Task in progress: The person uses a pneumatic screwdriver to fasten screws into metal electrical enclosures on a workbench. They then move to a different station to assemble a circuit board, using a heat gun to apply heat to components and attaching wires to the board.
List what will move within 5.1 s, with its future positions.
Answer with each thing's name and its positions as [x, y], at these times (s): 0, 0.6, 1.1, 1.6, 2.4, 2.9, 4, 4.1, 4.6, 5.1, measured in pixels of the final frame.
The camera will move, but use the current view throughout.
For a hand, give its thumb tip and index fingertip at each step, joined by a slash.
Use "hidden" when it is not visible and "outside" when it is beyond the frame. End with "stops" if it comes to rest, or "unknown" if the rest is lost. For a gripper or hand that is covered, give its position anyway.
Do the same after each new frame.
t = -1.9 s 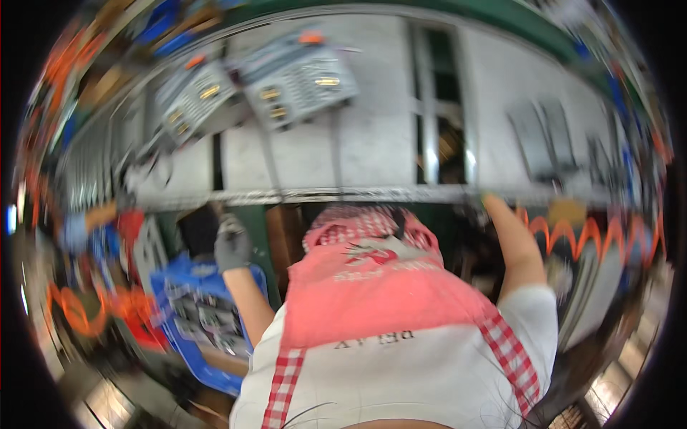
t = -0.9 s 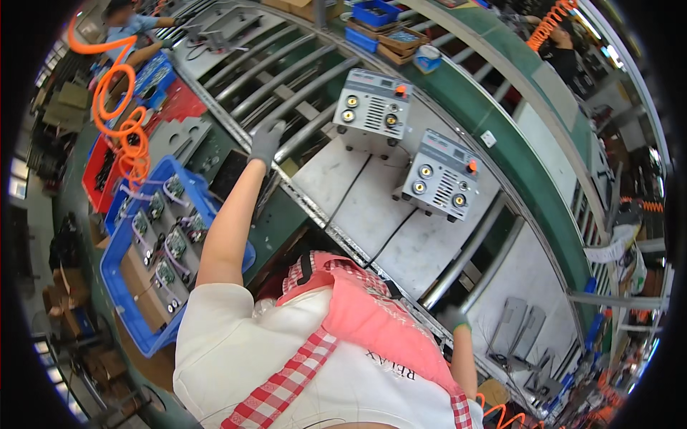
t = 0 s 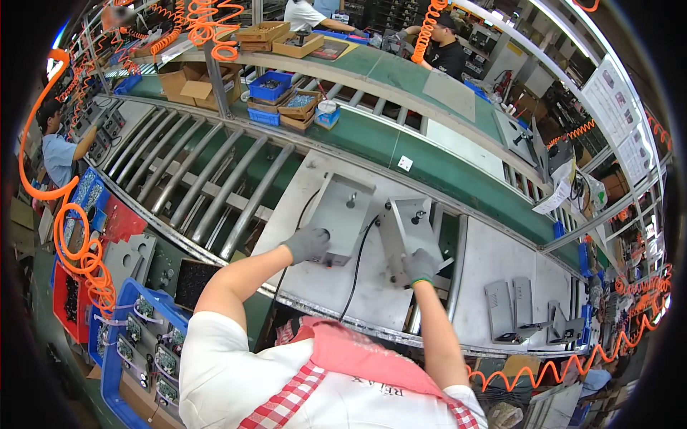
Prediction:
grey metal enclosure with control panel: [411, 238] [403, 214] [403, 214] [403, 214] [403, 214] [403, 214] [403, 214] [403, 214] hidden hidden
black power cable: [355, 273] [359, 272] [365, 275] [382, 216] [379, 222] [379, 222] hidden hidden hidden hidden
white pallet board: [338, 257] [338, 257] [338, 257] [338, 257] [340, 250] [283, 216] [215, 158] [215, 158] hidden hidden
white pallet board: [510, 284] [510, 284] [510, 284] [510, 284] [510, 284] [510, 284] [491, 282] [488, 282] [471, 290] [451, 293]
left hand: [321, 251]/[324, 237] [344, 328]/[340, 322] [338, 294]/[341, 288] [354, 273]/[355, 268] [320, 296]/[326, 285] [245, 253]/[240, 250] [314, 283]/[303, 282] [324, 278]/[313, 276] [441, 313]/[441, 298] [398, 302]/[401, 295]
right hand: [406, 257]/[416, 259] [317, 334]/[313, 333] [404, 287]/[403, 282] [389, 238]/[386, 231] [401, 316]/[407, 312] [313, 287]/[304, 286] [456, 328]/[462, 326] [445, 325]/[450, 326] [384, 338]/[380, 335] [341, 411]/[339, 411]

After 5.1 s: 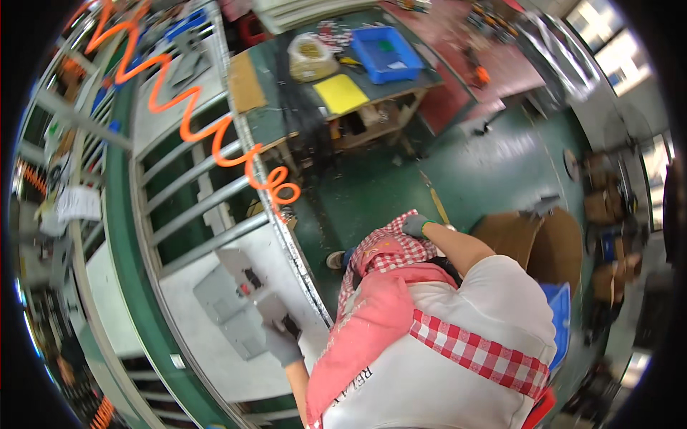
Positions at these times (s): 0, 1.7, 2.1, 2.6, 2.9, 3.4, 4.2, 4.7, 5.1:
grey metal plate with round hole: hidden [487, 163] [468, 150] [510, 151] [506, 118] [383, 72] [377, 85] [377, 87] [374, 79]
grey metal plate with round hole: hidden [485, 265] [461, 275] [531, 261] [601, 173] [489, 40] [362, 37] [345, 25] [345, 25]
left hand: [278, 320]/[270, 320] [498, 154]/[486, 150] [475, 142]/[462, 141] [523, 132]/[512, 130] [509, 90]/[500, 90] [386, 42]/[378, 46] [353, 82]/[343, 88] stops
right hand: [405, 233]/[406, 230] [489, 264]/[486, 267] [463, 272]/[460, 274] [536, 255]/[533, 257] [601, 189]/[601, 196] [530, 63]/[523, 62] [380, 20]/[378, 21] [359, 51]/[349, 48] [384, 53]/[375, 50]

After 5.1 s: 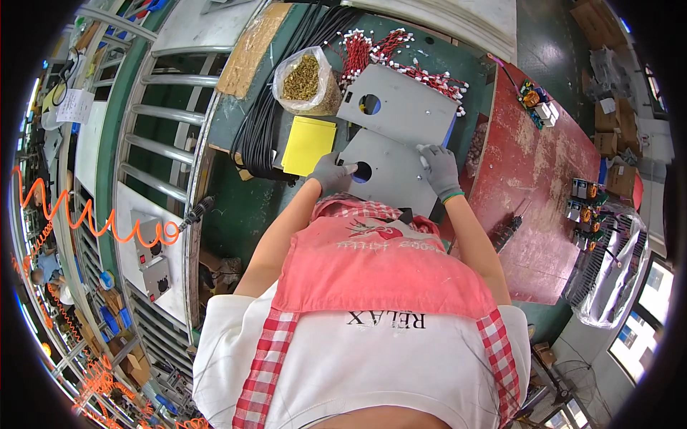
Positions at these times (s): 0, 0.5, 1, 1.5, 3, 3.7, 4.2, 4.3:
grey metal plate with round hole: [398, 105] [406, 106] [413, 116] stops
yellow insulation sheet: [309, 146] [309, 146] [309, 146] [309, 146] [422, 129] [428, 126] stops
left hand: [356, 169]/[348, 158] [353, 169]/[344, 160] [331, 176]/[312, 142] [299, 168]/[312, 153] [396, 113]/[392, 106] [349, 118]/[346, 110] [295, 170]/[304, 158] [290, 159]/[299, 148]
right hand: [426, 158]/[420, 146] [420, 149]/[421, 143] [420, 157]/[424, 148] [422, 154]/[424, 149] [451, 137]/[453, 136] [470, 151]/[469, 147] [479, 193]/[478, 189] [480, 192]/[479, 187]

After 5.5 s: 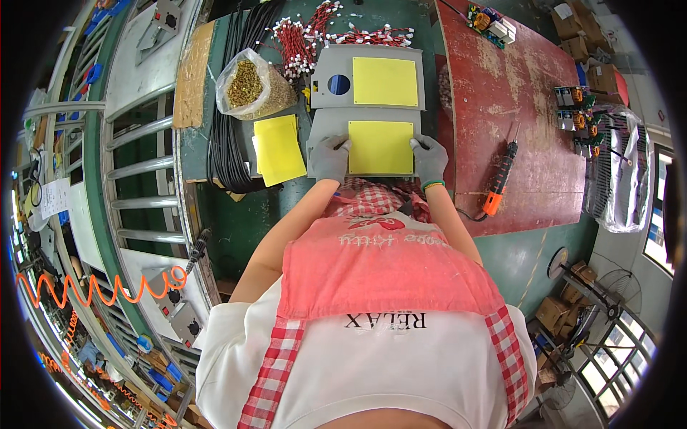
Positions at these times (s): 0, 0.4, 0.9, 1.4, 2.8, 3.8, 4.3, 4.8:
green circuit board with copper coil: hidden hidden hidden hidden [466, 130] [385, 79] stops
left hand: [349, 143]/[345, 137] [348, 142]/[344, 137] [279, 168]/[285, 182] [257, 166]/[264, 173] [404, 64]/[413, 72] [332, 96]/[331, 105] [358, 77]/[350, 83] [357, 75]/[350, 66]
right hand: [414, 141]/[417, 137] [413, 141]/[416, 138] [445, 158]/[442, 154] [527, 178]/[524, 174] [435, 153]/[429, 111] [408, 103]/[406, 67] [404, 108]/[415, 80] [405, 107]/[417, 80]

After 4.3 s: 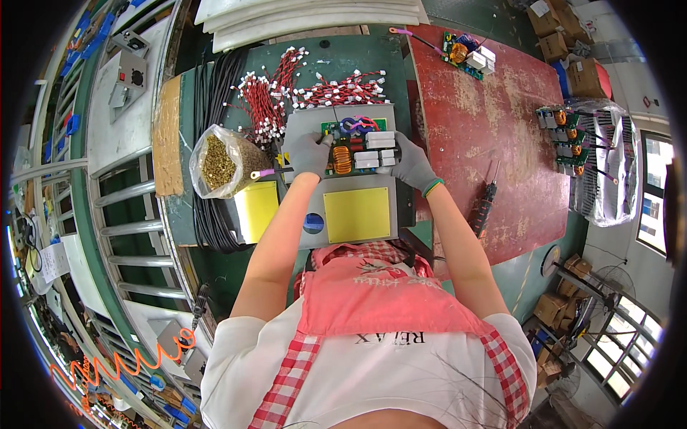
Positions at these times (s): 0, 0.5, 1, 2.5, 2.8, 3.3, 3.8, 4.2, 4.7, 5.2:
green circuit board with copper coil: hidden hidden hidden [404, 253] [376, 226] [359, 216] stops
left hand: [330, 137]/[322, 142] [328, 136]/[320, 125] [320, 134]/[310, 124] [340, 245]/[360, 239] [300, 231]/[313, 225] [312, 230]/[319, 236] [332, 199]/[320, 196] [330, 201]/[320, 201] [230, 157]/[225, 143] [227, 148]/[224, 142]
right hand: [378, 171]/[388, 136] [379, 171]/[390, 136] [501, 164]/[510, 149] [417, 261]/[414, 208] [393, 247]/[406, 207] [378, 239]/[384, 201] [374, 235]/[388, 205] [375, 238]/[388, 201] [490, 219]/[472, 199] [503, 224]/[496, 208]

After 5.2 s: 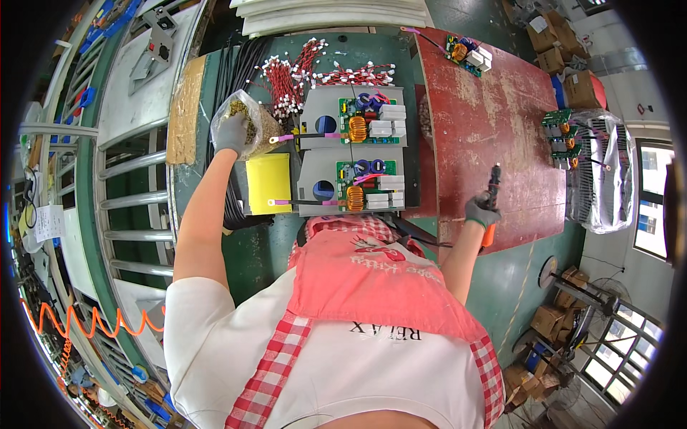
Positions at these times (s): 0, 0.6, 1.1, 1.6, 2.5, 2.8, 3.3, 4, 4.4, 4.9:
orange and black electric screwdriver: [491, 204] [563, 252] [438, 205] [454, 177] [380, 139] [371, 143] [359, 144] [464, 249] [478, 270] [507, 268]
left hand: [243, 123]/[240, 119] [234, 118]/[239, 121] [312, 148]/[327, 154] [319, 151]/[332, 157] [349, 176]/[335, 170] [349, 176]/[335, 170] [349, 175]/[336, 171] [364, 177]/[376, 178] [385, 197]/[392, 200] [397, 198]/[404, 207]
right hand: [503, 208]/[495, 193] [600, 286]/[611, 247] [486, 221]/[508, 150] [487, 182]/[498, 122] [372, 134]/[379, 110] [360, 144]/[365, 121] [338, 153]/[338, 136] [479, 262]/[507, 223] [488, 280]/[516, 246] [514, 271]/[537, 241]

